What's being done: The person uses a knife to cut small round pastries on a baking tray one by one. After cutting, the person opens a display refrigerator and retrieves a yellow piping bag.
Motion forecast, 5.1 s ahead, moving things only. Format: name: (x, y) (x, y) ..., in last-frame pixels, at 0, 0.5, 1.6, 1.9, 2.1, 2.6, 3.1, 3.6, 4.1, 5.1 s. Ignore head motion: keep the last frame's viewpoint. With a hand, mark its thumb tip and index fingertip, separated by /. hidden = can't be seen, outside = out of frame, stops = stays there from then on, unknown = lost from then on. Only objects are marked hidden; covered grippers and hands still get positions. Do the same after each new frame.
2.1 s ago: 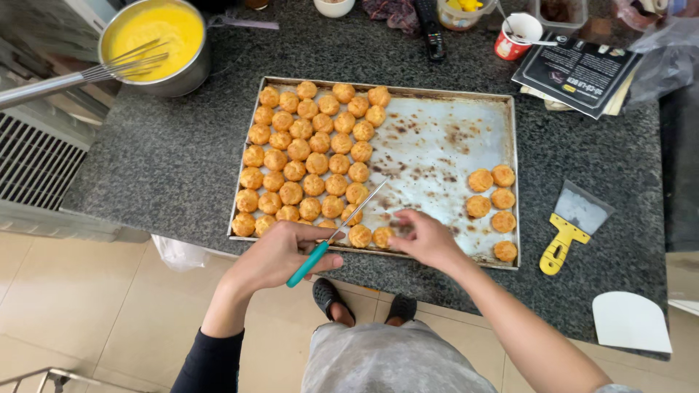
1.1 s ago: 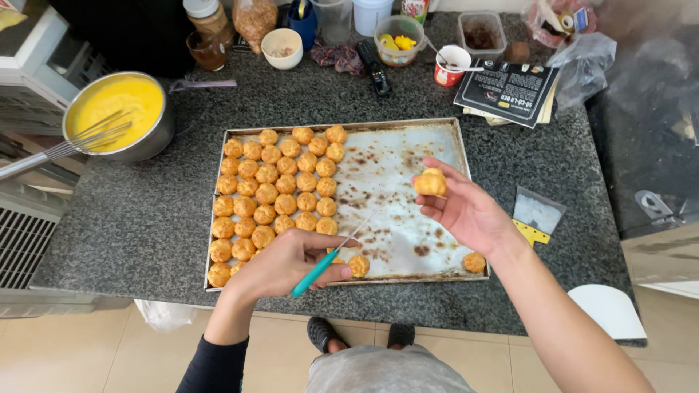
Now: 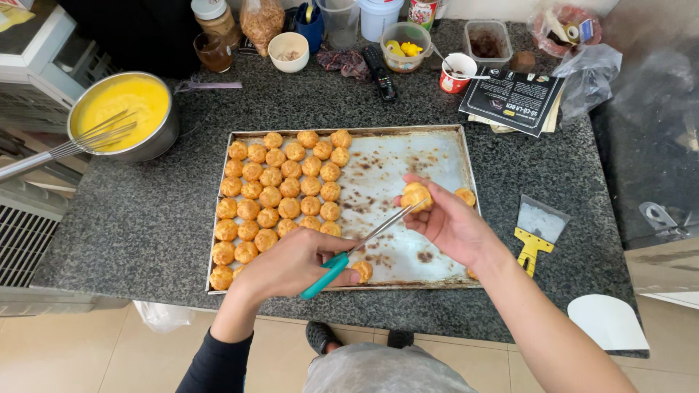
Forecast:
teal-handled scissors: (349, 252) (348, 252) (313, 247) (325, 243) (332, 237) (338, 236) (352, 243) (350, 244) (356, 243) (308, 237)
round golden pastry: (415, 198) (407, 201) (363, 227) stops
round golden pastry: (445, 183) (445, 183) (445, 183) (445, 183) (441, 180) (441, 166) (432, 165) (426, 175) (414, 187) (380, 196)
left hand: (358, 281)/(358, 246) (352, 282)/(355, 250) (327, 268)/(321, 249) (341, 261)/(334, 242) (344, 258)/(338, 239) (349, 258)/(346, 239) (361, 271)/(369, 240) (356, 273)/(357, 242) (361, 273)/(361, 239) (320, 258)/(321, 235)
right hand: (432, 186)/(405, 180) (426, 185)/(395, 184) (358, 241)/(362, 225) (397, 205)/(401, 189) (442, 199)/(441, 172) (430, 186)/(430, 163) (453, 155)/(417, 157) (446, 162)/(409, 164) (428, 171)/(394, 178) (380, 205)/(382, 193)

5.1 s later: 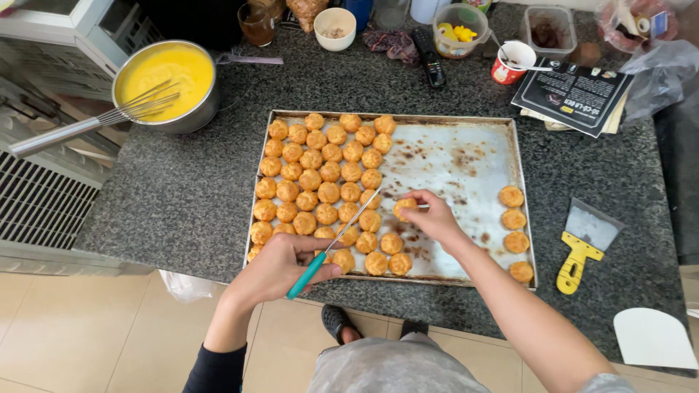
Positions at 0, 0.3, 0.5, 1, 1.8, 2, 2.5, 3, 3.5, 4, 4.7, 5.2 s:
teal-handled scissors: (328, 249) (329, 242) (353, 235) (422, 229) (445, 239) (433, 235) (425, 229) (425, 231) (379, 232) (361, 245) (414, 222) (422, 233)
round golden pastry: (405, 209) (412, 233) stops
round golden pastry: (511, 196) (511, 196) (511, 196) (534, 203) (585, 159) (569, 158) (531, 168) (530, 168) (470, 178) (403, 213) (411, 208) (411, 208)
round golden pastry: (513, 219) (513, 219) (513, 219) (513, 219) (513, 219) (513, 219) (513, 219) (513, 219) (513, 219) (513, 219) (516, 222) (530, 161)
left hand: (340, 272)/(341, 247) (340, 265)/(340, 243) (362, 257)/(361, 238) (437, 251)/(426, 233) (465, 267)/(455, 239) (449, 266)/(442, 238) (434, 258)/(428, 232) (432, 261)/(432, 230) (394, 255)/(393, 232) (378, 266)/(369, 245) (424, 246)/(411, 227) (435, 260)/(433, 237)
right hand: (400, 211)/(403, 198) (405, 214)/(418, 194) (467, 202)/(479, 186) (513, 216)/(512, 197) (533, 159)/(495, 156) (526, 156)/(486, 157) (499, 167)/(462, 168) (498, 166)/(457, 169) (445, 191)/(429, 180) (391, 225)/(394, 202) (499, 235)/(507, 213) (523, 164)/(488, 159)

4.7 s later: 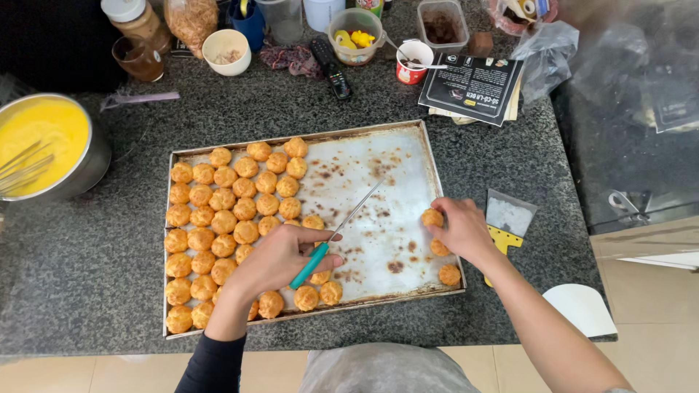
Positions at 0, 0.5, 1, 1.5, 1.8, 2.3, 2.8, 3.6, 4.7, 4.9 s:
teal-handled scissors: (330, 239) (333, 253) (326, 253) (332, 249) (332, 251) (308, 249) (268, 281) (351, 242) (332, 254) (330, 252)
round golden pastry: (433, 219) (407, 173) (397, 181) (388, 192) (386, 192) (371, 189) (309, 219) (315, 210) stops
round golden pastry: (439, 247) (439, 247) (439, 247) (439, 247) (439, 247) (439, 247) (439, 245) (438, 242) (403, 179) (401, 180)
left hand: (339, 264)/(330, 243) (345, 281)/(348, 252) (338, 281)/(341, 252) (340, 280)/(339, 248) (340, 283)/(340, 249) (326, 273)/(328, 244) (284, 300)/(280, 277) (358, 264)/(356, 248) (342, 282)/(347, 252) (341, 280)/(344, 250)
right hand: (430, 227)/(434, 205) (425, 164)/(396, 161) (413, 165)/(384, 164) (406, 169)/(372, 175) (403, 169)/(369, 179) (390, 177)/(367, 171) (315, 228)/(315, 208) (439, 257)/(437, 228) (422, 169)/(392, 166) (423, 165)/(390, 166)

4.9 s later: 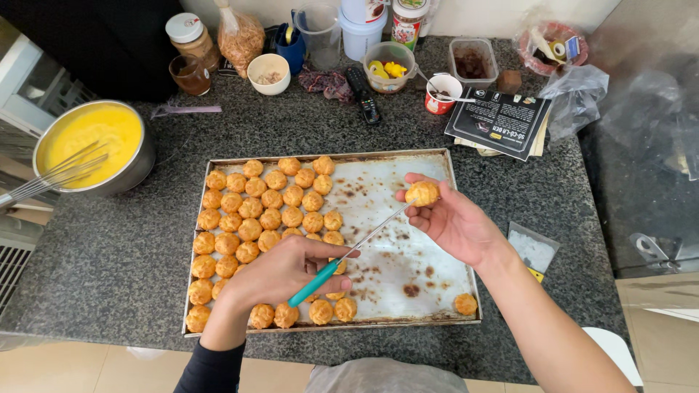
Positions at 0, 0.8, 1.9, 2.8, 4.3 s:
teal-handled scissors: (342, 258) (348, 257) (284, 255) (344, 238) (302, 260)
round golden pastry: (422, 193) (406, 208) (332, 190) (299, 193) (299, 193)
round golden pastry: (465, 305) (465, 305) hidden (427, 271) (377, 189)
left hand: (349, 287)/(356, 258) (353, 288)/(356, 256) (299, 271)/(299, 251) (348, 258)/(350, 241) (307, 292)/(317, 260)
right hand: (445, 182)/(410, 179) (422, 192)/(392, 195) (338, 208)/(341, 188) (427, 288)/(424, 261) (400, 177)/(370, 176)

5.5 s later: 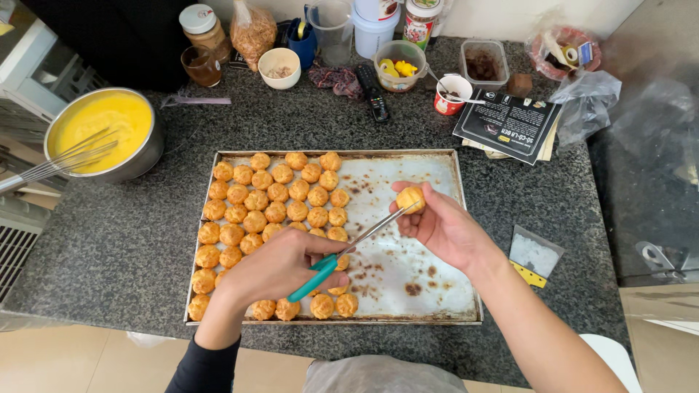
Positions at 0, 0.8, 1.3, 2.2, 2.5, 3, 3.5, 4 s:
teal-handled scissors: (343, 251) (339, 252) (310, 256) (250, 277) (196, 284) (185, 326) outside hidden
round golden pastry: (411, 200) (407, 202) (399, 202) (343, 190) (343, 190) (343, 190) hidden hidden
left hand: (347, 283)/(348, 250) (347, 279)/(352, 253) (323, 279)/(324, 255) (273, 289)/(259, 274) (215, 305)/(186, 287) (190, 350)/(181, 337) outside outside
right hand: (429, 182)/(397, 188) (421, 187)/(393, 187) (415, 191)/(385, 192) (357, 186)/(358, 173) (359, 180)/(358, 189) (306, 206)/(292, 217) outside outside

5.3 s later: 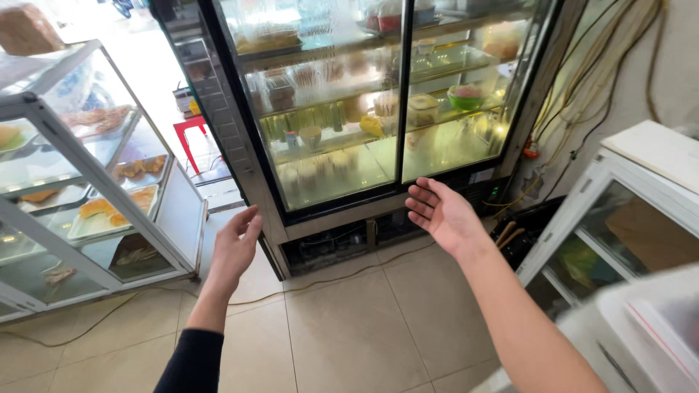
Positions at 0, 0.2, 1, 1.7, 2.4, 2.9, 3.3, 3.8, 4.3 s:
sliding glass refrigerator door: (325, 104) (325, 104) (329, 94) (401, 60) (438, 51) (436, 49) (425, 45) (390, 41) (368, 56)
yellow piping bag: (372, 126) (372, 126) (372, 126) (372, 126) (390, 115) (383, 114) (360, 130) (304, 121) (259, 108)
left hand: (260, 218)/(256, 207) (254, 183)/(252, 176) (262, 118)/(241, 112) (341, 105)/(338, 91) (389, 124)/(393, 108) (392, 118)/(383, 106) (355, 121)/(355, 117) (296, 99)/(300, 95) (254, 88)/(252, 81)
right hand: (432, 181)/(421, 183) (404, 152)/(393, 154) (356, 103)/(349, 109) (361, 82)/(353, 87) (424, 82)/(408, 89) (423, 81)/(408, 88) (416, 64)/(403, 70) (356, 72)/(342, 82) (310, 87)/(298, 100)

